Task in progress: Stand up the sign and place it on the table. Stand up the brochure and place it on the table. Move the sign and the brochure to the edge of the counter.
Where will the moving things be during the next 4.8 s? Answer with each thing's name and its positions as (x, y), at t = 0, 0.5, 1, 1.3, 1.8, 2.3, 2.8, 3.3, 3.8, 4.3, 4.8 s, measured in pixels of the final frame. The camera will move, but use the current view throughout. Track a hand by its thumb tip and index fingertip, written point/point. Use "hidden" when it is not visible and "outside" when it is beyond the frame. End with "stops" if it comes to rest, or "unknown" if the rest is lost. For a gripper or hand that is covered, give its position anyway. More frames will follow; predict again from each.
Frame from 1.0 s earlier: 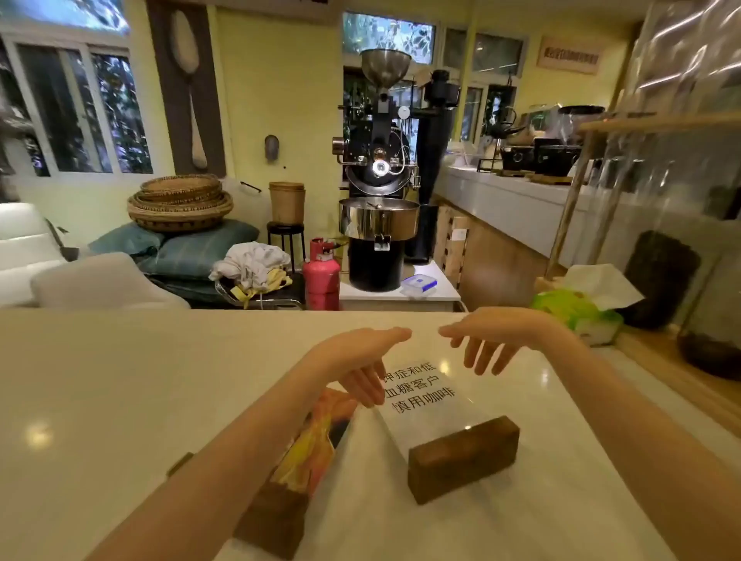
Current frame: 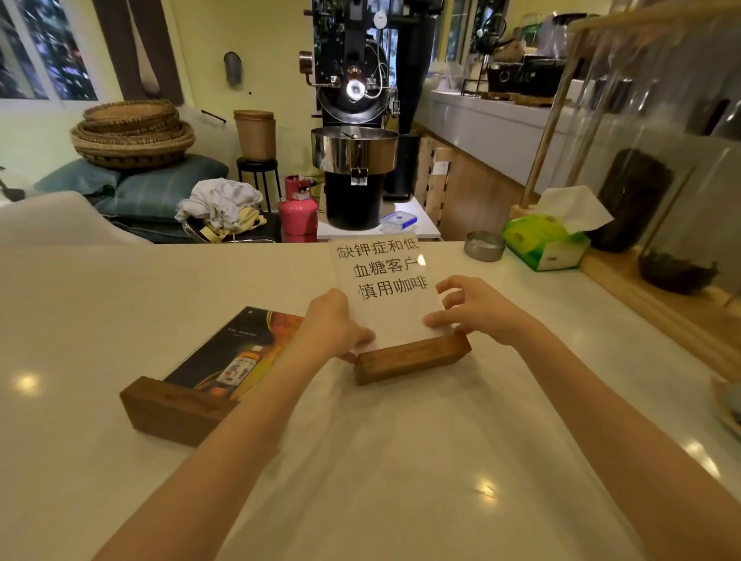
white Chinese-text sign with wooden base: (391, 307) (409, 289) (419, 301) (418, 301) (418, 297) (418, 297) (418, 297) (418, 297) (424, 299) (443, 302) (567, 299)
black and orange brochure with wooden base: (226, 372) (226, 372) (226, 372) (226, 372) (215, 379) (217, 353) (222, 302) (234, 307) (247, 305) (293, 290) (451, 260)
left hand: (377, 334)/(354, 305) (376, 320)/(362, 292) (380, 329)/(370, 308) (327, 327)/(323, 310) (211, 348)/(210, 338) (212, 350)/(218, 317) (229, 321)/(215, 258) (236, 321)/(217, 266) (250, 329)/(215, 265) (292, 312)/(265, 259) (429, 281)/(410, 238)
right hand: (420, 318)/(427, 293) (431, 316)/(444, 285) (432, 326)/(449, 289) (430, 329)/(440, 331) (279, 371)/(277, 385) (267, 363)/(288, 345) (290, 331)/(301, 301) (296, 351)/(302, 318) (434, 324)/(462, 303) (451, 329)/(449, 293) (577, 331)/(581, 302)

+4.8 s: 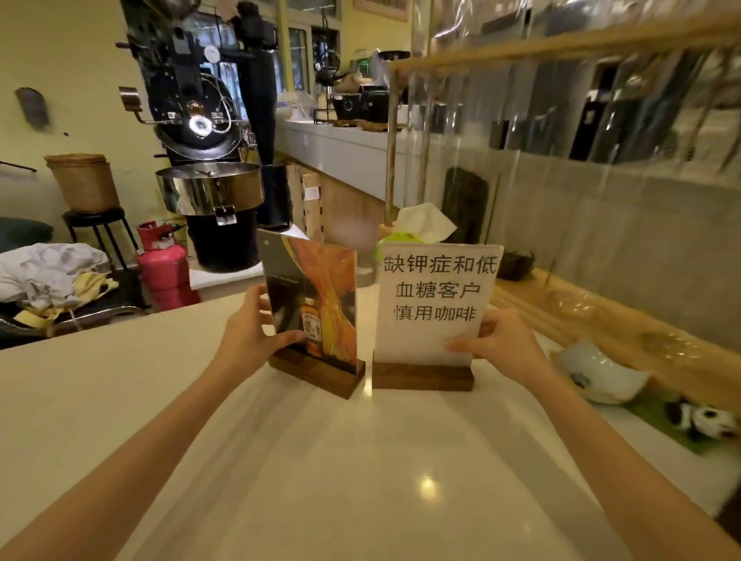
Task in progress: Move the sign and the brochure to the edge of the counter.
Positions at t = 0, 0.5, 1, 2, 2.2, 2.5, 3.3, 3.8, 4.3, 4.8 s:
white Chinese-text sign with wooden base: (433, 317) (510, 287) (535, 287) (537, 288) (538, 287) (538, 289) (538, 289) (538, 289) (540, 284) (541, 282)
black and orange brochure with wooden base: (314, 313) (421, 267) (460, 254) (473, 249) (476, 248) stops
left hand: (304, 332)/(276, 289) (410, 282)/(388, 252) (447, 269)/(435, 237) (464, 265)/(451, 233) (476, 274)/(460, 235) (474, 296)/(467, 269) (478, 311)/(481, 287) (479, 312)/(480, 289) (491, 309)/(491, 296) (487, 312)/(489, 296)
right hand: (447, 346)/(444, 317) (521, 310)/(529, 292) (548, 307)/(567, 285) (547, 307)/(563, 290) (547, 306)/(571, 281) (563, 196)/(573, 170) (499, 205)/(506, 211) (496, 205)/(505, 218) (528, 223)/(538, 228) (526, 224)/(532, 227)

